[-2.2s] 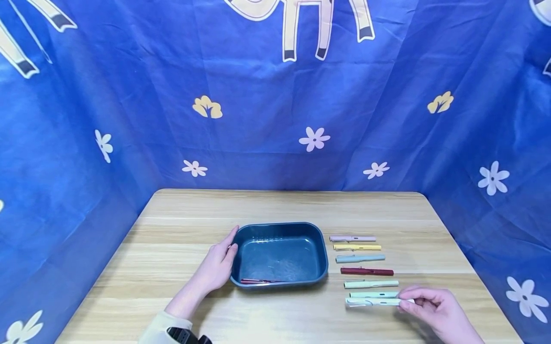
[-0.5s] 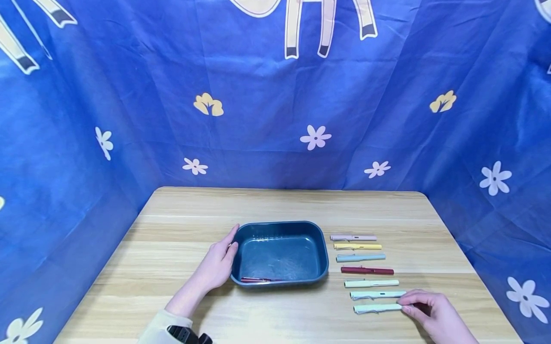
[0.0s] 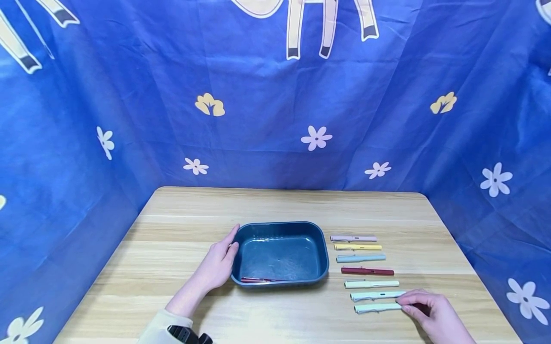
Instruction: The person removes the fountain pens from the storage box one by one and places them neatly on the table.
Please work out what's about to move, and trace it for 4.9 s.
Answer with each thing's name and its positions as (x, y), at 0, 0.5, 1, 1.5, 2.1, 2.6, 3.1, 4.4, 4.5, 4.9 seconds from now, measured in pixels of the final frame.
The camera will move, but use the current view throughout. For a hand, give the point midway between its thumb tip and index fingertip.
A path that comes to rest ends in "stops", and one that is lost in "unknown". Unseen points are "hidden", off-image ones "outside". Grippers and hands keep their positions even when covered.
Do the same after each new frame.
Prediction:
right hand: (385, 307) (389, 301) (379, 271) (350, 247) (303, 240) (276, 247) (264, 254) (259, 279) (260, 280) (270, 277)

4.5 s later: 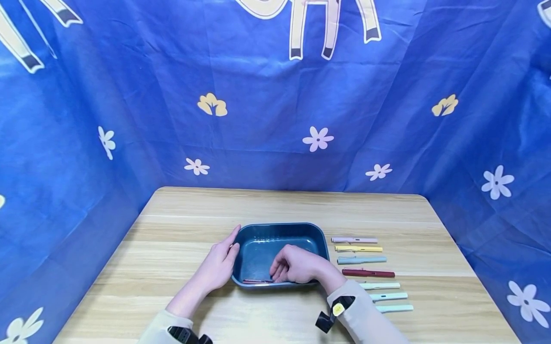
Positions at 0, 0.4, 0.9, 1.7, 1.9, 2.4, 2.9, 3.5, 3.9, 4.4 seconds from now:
dark red fountain pen: (264, 281) (266, 282) (268, 274) (267, 265) (268, 262) (270, 256) (274, 251) (288, 247) (305, 249) (326, 253)
right hand: (261, 281) (271, 278) (270, 274) (265, 260) (264, 258) (265, 253) (272, 248) (294, 243) (311, 246) (334, 253)

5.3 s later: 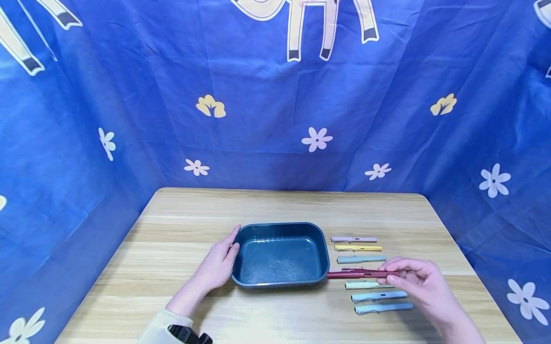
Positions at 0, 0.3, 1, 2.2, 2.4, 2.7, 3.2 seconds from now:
dark red fountain pen: (362, 274) (376, 283) (385, 305) (389, 320) (389, 320) (389, 320) hidden
right hand: (375, 276) (386, 286) (395, 307) (396, 322) stops

